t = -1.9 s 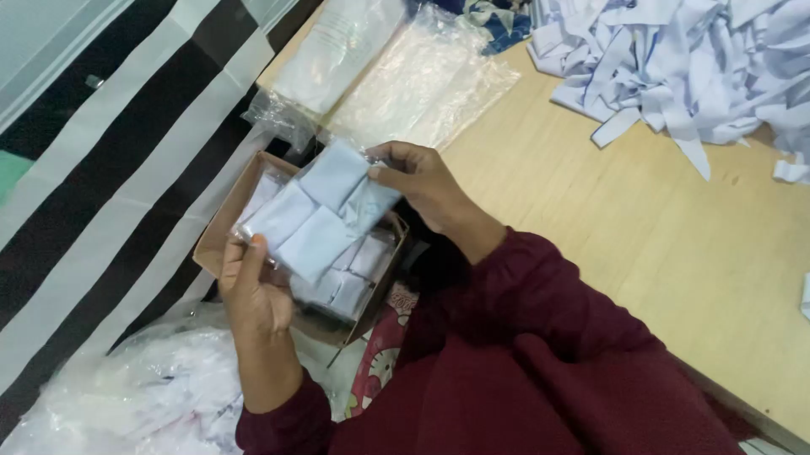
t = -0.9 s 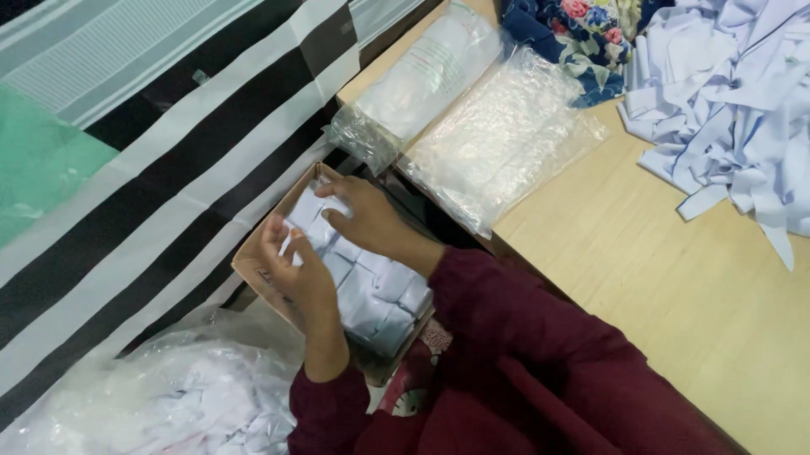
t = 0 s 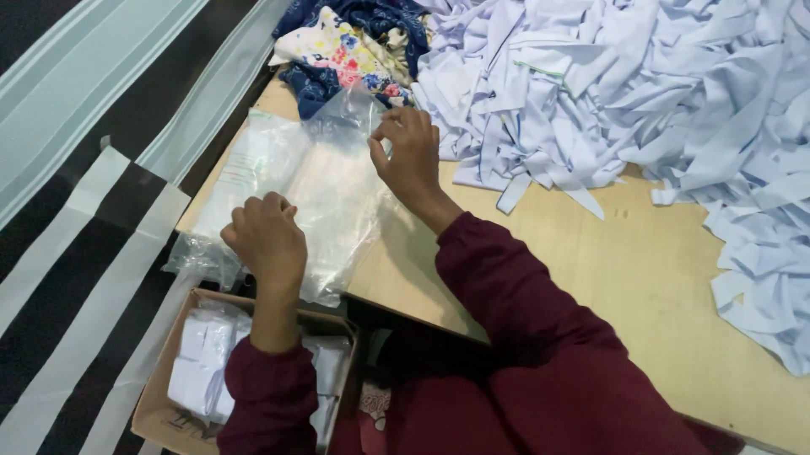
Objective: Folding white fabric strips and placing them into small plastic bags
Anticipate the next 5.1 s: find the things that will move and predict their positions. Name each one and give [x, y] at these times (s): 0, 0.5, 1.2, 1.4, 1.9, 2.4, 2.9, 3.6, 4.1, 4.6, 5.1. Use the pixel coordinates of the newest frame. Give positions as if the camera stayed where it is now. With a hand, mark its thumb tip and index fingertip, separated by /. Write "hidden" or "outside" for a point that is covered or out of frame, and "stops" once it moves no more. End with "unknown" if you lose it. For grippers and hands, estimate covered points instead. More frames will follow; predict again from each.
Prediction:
small empty clear plastic bag: [339, 171] [588, 206] [674, 186] [674, 181] outside stops
flared white fabric strip with blue edge: hidden hidden hidden hidden hidden [609, 52] [683, 91] [636, 220] [668, 226] [649, 216] [632, 207]
left hand: [289, 209]/[284, 215] [472, 221]/[469, 218] [537, 226]/[535, 218] [518, 224]/[520, 213] [601, 134]/[608, 122] [592, 72]/[587, 56] [687, 112]/[679, 89] [645, 211]/[638, 195] [668, 223]/[648, 183] [566, 150]/[557, 129] [528, 197]/[526, 170]
right hand: [375, 144]/[379, 143] [579, 218]/[579, 211] [593, 226]/[590, 207] [601, 218]/[604, 206] [633, 148]/[634, 141] [621, 44]/[628, 31] [753, 55]/[757, 39] [644, 216]/[646, 214] [729, 218]/[726, 189] [765, 204]/[751, 199] [786, 207]/[790, 203]

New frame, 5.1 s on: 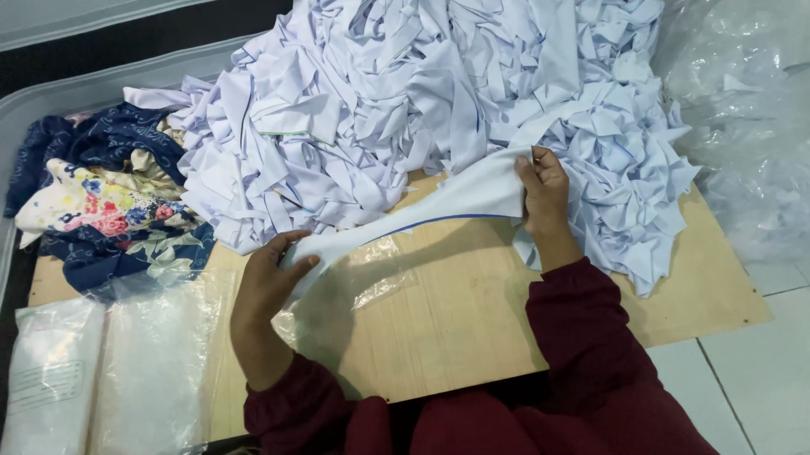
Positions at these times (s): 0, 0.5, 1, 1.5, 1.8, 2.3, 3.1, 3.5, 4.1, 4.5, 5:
flared white fabric strip with blue edge: [418, 212] [411, 227] [432, 218] [430, 215] [421, 220] [416, 198] stops
long tapered white fabric strip: hidden hidden hidden hidden hidden hidden [303, 184] [328, 200] [356, 190] [337, 190] [356, 182]
left hand: [319, 259]/[309, 232] [284, 259]/[280, 250] [384, 217]/[376, 207] [367, 237]/[361, 241] [368, 239]/[362, 242] [318, 204]/[315, 206] [272, 184]/[269, 182] [288, 185]/[279, 187] [359, 202]/[349, 192] [256, 159]/[248, 156] [334, 166]/[336, 152]
right hand: [521, 158]/[524, 152] [499, 177]/[494, 165] [465, 185]/[466, 175] [455, 184]/[452, 164] [460, 192]/[455, 175] [363, 191]/[359, 187] [327, 180]/[325, 181] [380, 200]/[381, 191] [359, 162]/[362, 151] [380, 155]/[381, 159] [369, 193]/[369, 178]

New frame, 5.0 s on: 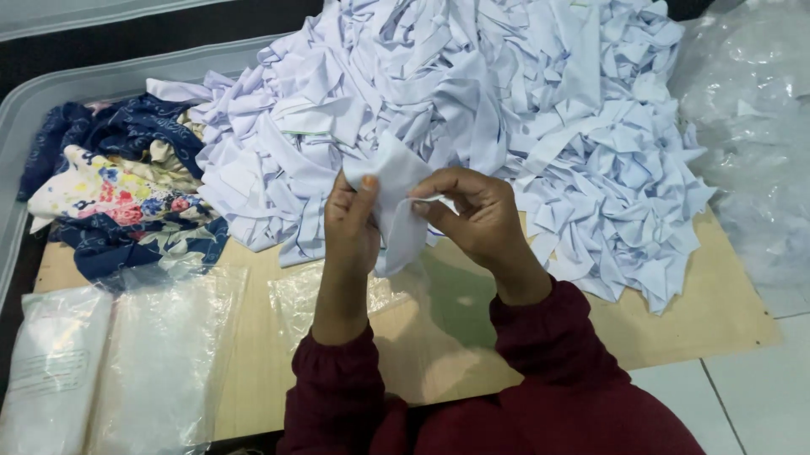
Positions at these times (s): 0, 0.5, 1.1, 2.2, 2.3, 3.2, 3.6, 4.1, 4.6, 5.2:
flared white fabric strip with blue edge: [461, 215] [461, 215] [461, 215] [461, 215] [461, 215] [461, 215] [429, 203] [396, 144] [388, 158] [388, 158]
long tapered white fabric strip: [395, 196] [453, 232] [602, 244] [625, 239] [625, 235] [446, 237] [428, 248] [431, 248] [429, 249] [428, 257]
left hand: [371, 178]/[372, 164] [447, 223]/[448, 205] [492, 287]/[496, 288] [501, 321]/[503, 315] [518, 311]/[537, 293] [354, 267]/[347, 266] [359, 267]/[351, 271] [359, 273]/[349, 278] [337, 278]/[337, 273] [250, 297]/[255, 297]
right hand: [413, 208]/[414, 193] [460, 222]/[461, 177] [693, 194]/[729, 187] [704, 178]/[755, 148] [706, 178]/[764, 153] [537, 206]/[542, 184] [431, 211]/[436, 197] [439, 145]/[445, 97] [482, 218]/[480, 214] [496, 204]/[490, 196]

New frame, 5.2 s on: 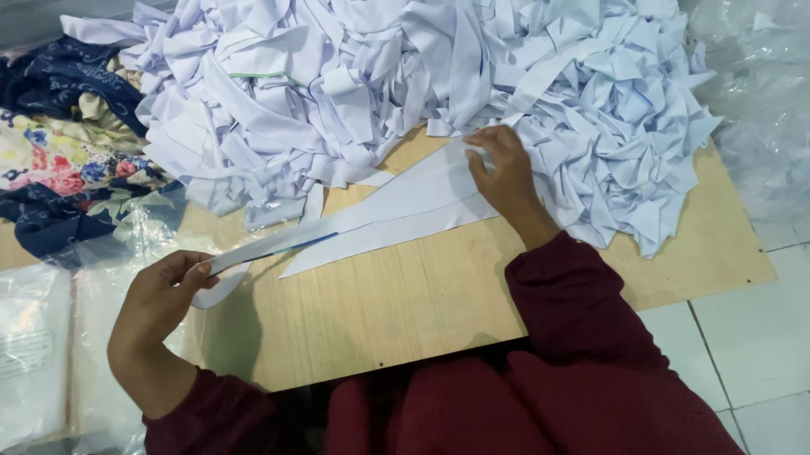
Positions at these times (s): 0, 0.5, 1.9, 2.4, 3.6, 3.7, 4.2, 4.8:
long tapered white fabric strip: [399, 212] [429, 198] [393, 208] [394, 208] [396, 209] [398, 207] [402, 207] [412, 205]
left hand: [208, 266]/[215, 265] [328, 213]/[330, 188] [314, 232]/[313, 215] [317, 235]/[311, 215] [298, 266]/[285, 264] [301, 269]/[289, 268] [293, 230]/[279, 223] [377, 198]/[378, 183]
right hand: [472, 149]/[465, 140] [494, 135]/[491, 119] [451, 187]/[446, 177] [477, 165]/[466, 167] [473, 171]/[467, 164] [476, 171]/[471, 163] [487, 152]/[479, 143] [456, 163]/[452, 162]

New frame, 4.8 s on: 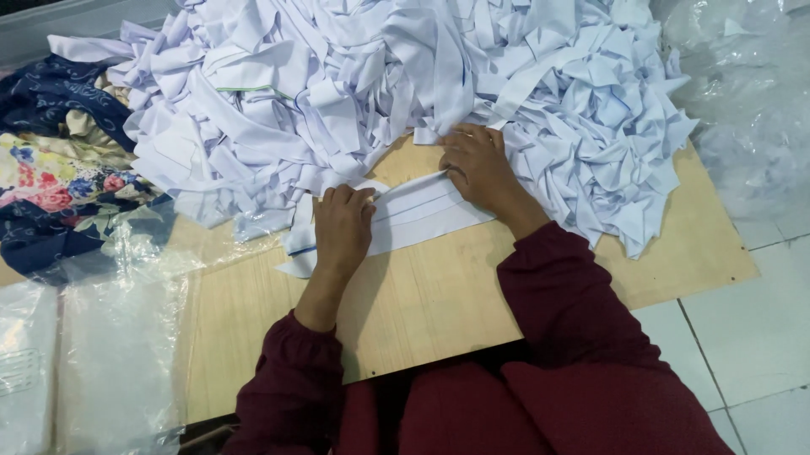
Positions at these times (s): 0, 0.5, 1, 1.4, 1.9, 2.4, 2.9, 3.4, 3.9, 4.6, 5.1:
long tapered white fabric strip: [405, 212] [411, 216] [408, 218] [407, 221] [415, 229] [398, 234] [394, 229] [398, 225] [416, 215] [427, 212] [439, 205]
left hand: [370, 207]/[370, 192] [385, 209]/[379, 212] [385, 211]/[381, 210] [387, 219]/[390, 213] [382, 238]/[394, 238] [331, 249]/[345, 249] [299, 273]/[309, 266] [395, 218]/[406, 219] [393, 215]/[405, 218] [403, 205]/[403, 201] [417, 214]/[411, 206]
right hand: [446, 171]/[442, 170] [456, 182]/[459, 183] [458, 187]/[457, 182] [472, 197]/[469, 193] [473, 216]/[479, 217] [469, 214]/[474, 206] [468, 192]/[472, 182] [469, 189]/[474, 182] [316, 270]/[319, 260] [464, 201]/[459, 193] [470, 196]/[466, 185]

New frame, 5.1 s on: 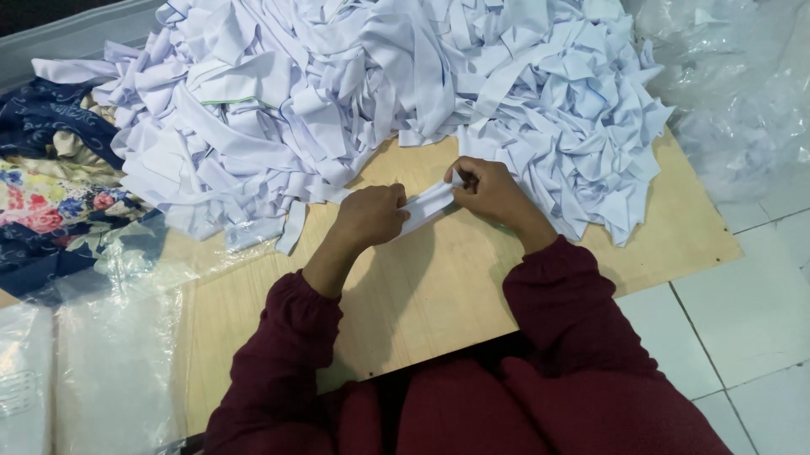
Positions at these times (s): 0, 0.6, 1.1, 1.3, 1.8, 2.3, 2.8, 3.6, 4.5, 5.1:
small empty clear plastic bag: [181, 259] [181, 259] [181, 259] [181, 259] [181, 259] [181, 259] [181, 259] [181, 259] [219, 262] [279, 246]
long tapered white fabric strip: [425, 206] [414, 225] [412, 225] [414, 223] [416, 216] [426, 198] [425, 195] [390, 198] [388, 190] [392, 191]
left hand: [404, 216]/[398, 209] [396, 243]/[389, 237] [402, 220]/[407, 212] [407, 224]/[414, 216] [407, 221]/[413, 221] [416, 205]/[409, 202] [418, 201]/[407, 192] [390, 192]/[389, 181] [300, 206]/[296, 204] [355, 197]/[355, 199]
right hand: [455, 196]/[450, 185] [433, 197]/[430, 181] [436, 187]/[432, 184] [436, 188]/[433, 186] [395, 274]/[402, 260] [440, 184]/[440, 185] [422, 186]/[427, 175] [396, 197]/[392, 162] [401, 183]/[401, 167] [405, 184]/[404, 168]

